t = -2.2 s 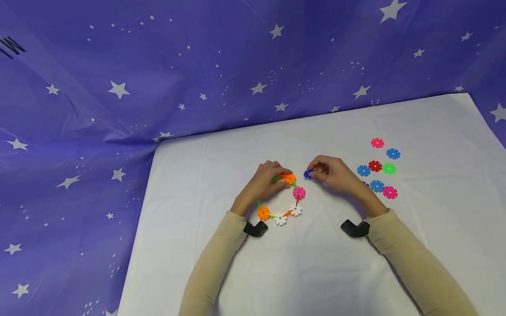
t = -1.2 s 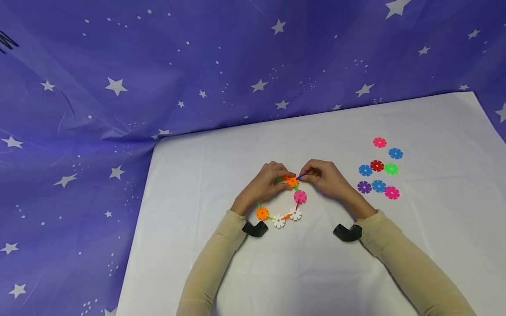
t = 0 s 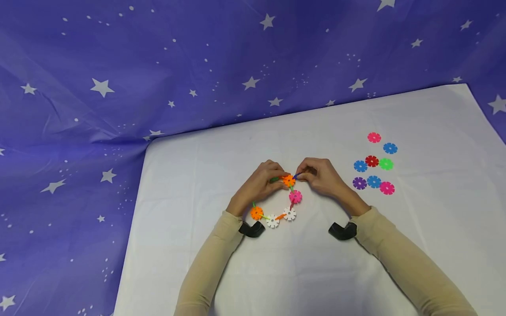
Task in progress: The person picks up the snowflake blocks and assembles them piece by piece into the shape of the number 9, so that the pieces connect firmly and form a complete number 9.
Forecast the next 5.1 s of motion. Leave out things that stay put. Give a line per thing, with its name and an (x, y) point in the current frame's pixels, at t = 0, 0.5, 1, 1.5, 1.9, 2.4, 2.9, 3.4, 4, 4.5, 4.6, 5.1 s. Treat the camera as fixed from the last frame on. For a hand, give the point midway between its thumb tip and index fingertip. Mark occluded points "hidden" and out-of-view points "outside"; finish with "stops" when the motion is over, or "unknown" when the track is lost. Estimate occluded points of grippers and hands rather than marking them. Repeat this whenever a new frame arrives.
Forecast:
pink snowflake block: (374, 138) (374, 138) (374, 138) (374, 138) (374, 140) (345, 148) (312, 170) (312, 173) (309, 174) (311, 175) stops
left hand: (288, 182) (287, 181) (288, 182) (291, 180) (293, 179) (303, 175) (302, 176) (302, 178) (302, 177) (302, 179) (302, 179) (305, 175)
right hand: (297, 176) (295, 177) (299, 174) (368, 138) (374, 140) (344, 150) (311, 170) (311, 171) (308, 173) (360, 151) (370, 154) (374, 162)

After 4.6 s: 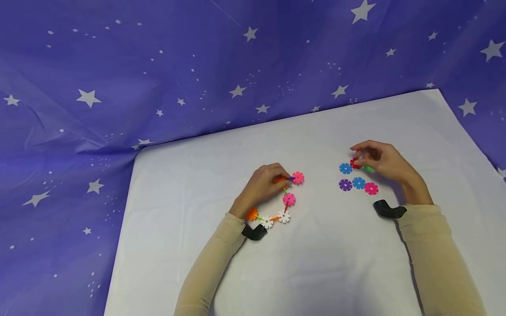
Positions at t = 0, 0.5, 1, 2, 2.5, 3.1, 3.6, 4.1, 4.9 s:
red snowflake block: (356, 163) (356, 163) (356, 167) (311, 173) (309, 172) (308, 173) stops
light blue snowflake block: (345, 169) (345, 169) (345, 169) (345, 169) (345, 169) (345, 169) (345, 169) (344, 165) (322, 174)
left hand: (290, 182) (292, 178) (298, 178) (299, 180) stops
right hand: (353, 156) (357, 164) (355, 166) (312, 173) (310, 174) (308, 174) (347, 165) (345, 167) (321, 174)

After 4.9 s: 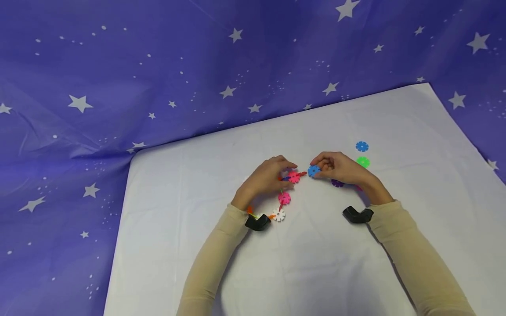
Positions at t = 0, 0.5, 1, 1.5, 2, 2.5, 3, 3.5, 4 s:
multicolored snowflake block ring: (267, 198) (264, 195) (263, 194) (260, 194) stops
light blue snowflake block: (314, 171) (309, 171) (305, 170) (303, 170) (301, 171) (301, 173) (302, 171) stops
light blue snowflake block: (362, 147) (362, 147) (362, 147) (362, 147) (362, 147) (362, 147) (362, 147) (332, 158) (312, 169)
left hand: (294, 177) (301, 176) (298, 175) (296, 174) (295, 174) (293, 175) (297, 173) (302, 170) (301, 171)
right hand: (312, 171) (310, 172) (305, 171) (302, 171) (303, 171) (354, 143) (364, 147) (334, 157) (315, 171)

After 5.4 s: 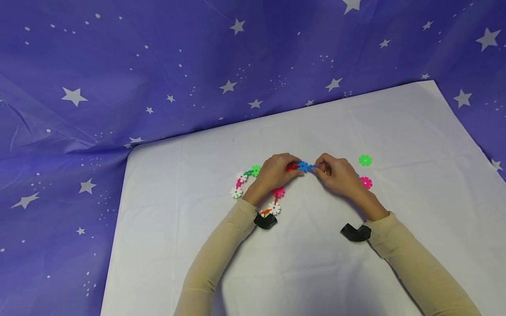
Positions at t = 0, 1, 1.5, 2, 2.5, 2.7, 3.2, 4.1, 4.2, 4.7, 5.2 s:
pink snowflake block: hidden (287, 171) (280, 167) (280, 164) hidden hidden hidden hidden hidden hidden hidden
light blue snowflake block: (304, 167) (302, 167) (296, 163) stops
light blue snowflake block: (313, 166) (311, 170) (304, 168) (302, 164) stops
purple snowflake block: (340, 181) (340, 181) (340, 181) (338, 179) (316, 167) (313, 168) stops
left hand: (302, 167) (295, 169) (279, 168) (279, 164) (303, 163) stops
right hand: (314, 169) (312, 171) (335, 176) (334, 182) (314, 169) (311, 169) (309, 167) (307, 167) (308, 166) (344, 172) (352, 176)

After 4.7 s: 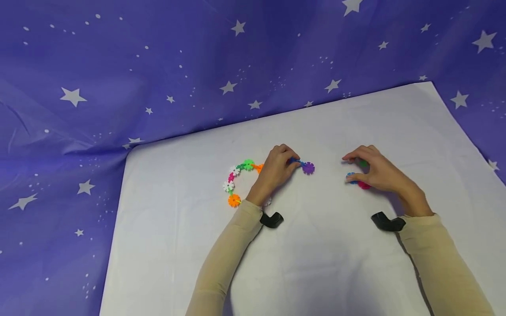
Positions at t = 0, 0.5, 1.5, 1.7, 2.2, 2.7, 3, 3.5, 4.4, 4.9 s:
light blue snowflake block: (351, 177) (352, 175) (335, 162) (325, 167) (319, 170) stops
pink snowflake block: (364, 184) (364, 184) (364, 184) hidden hidden hidden hidden hidden (339, 172) (330, 175)
left hand: (299, 162) (302, 162) (309, 169) (309, 169) (309, 169) (309, 170) (309, 170) (310, 170) (310, 170) (316, 173)
right hand: (343, 172) (352, 177) (336, 162) (326, 166) (317, 172) (315, 175) (314, 176) (316, 174) (339, 174) (329, 175)

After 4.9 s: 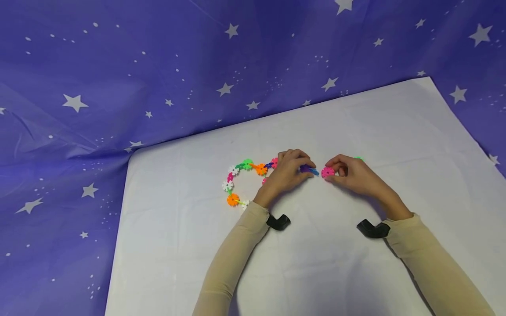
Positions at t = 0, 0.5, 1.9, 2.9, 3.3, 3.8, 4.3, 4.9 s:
green snowflake block: (359, 159) (359, 159) (359, 159) (359, 161) (358, 161) (344, 159) (346, 163) (336, 176)
left hand: (314, 172) (315, 170) (314, 171) (314, 172) (314, 170) (322, 177) stops
right hand: (327, 174) (323, 174) (321, 177) (331, 171) (361, 163) (350, 166) (346, 165) (336, 181)

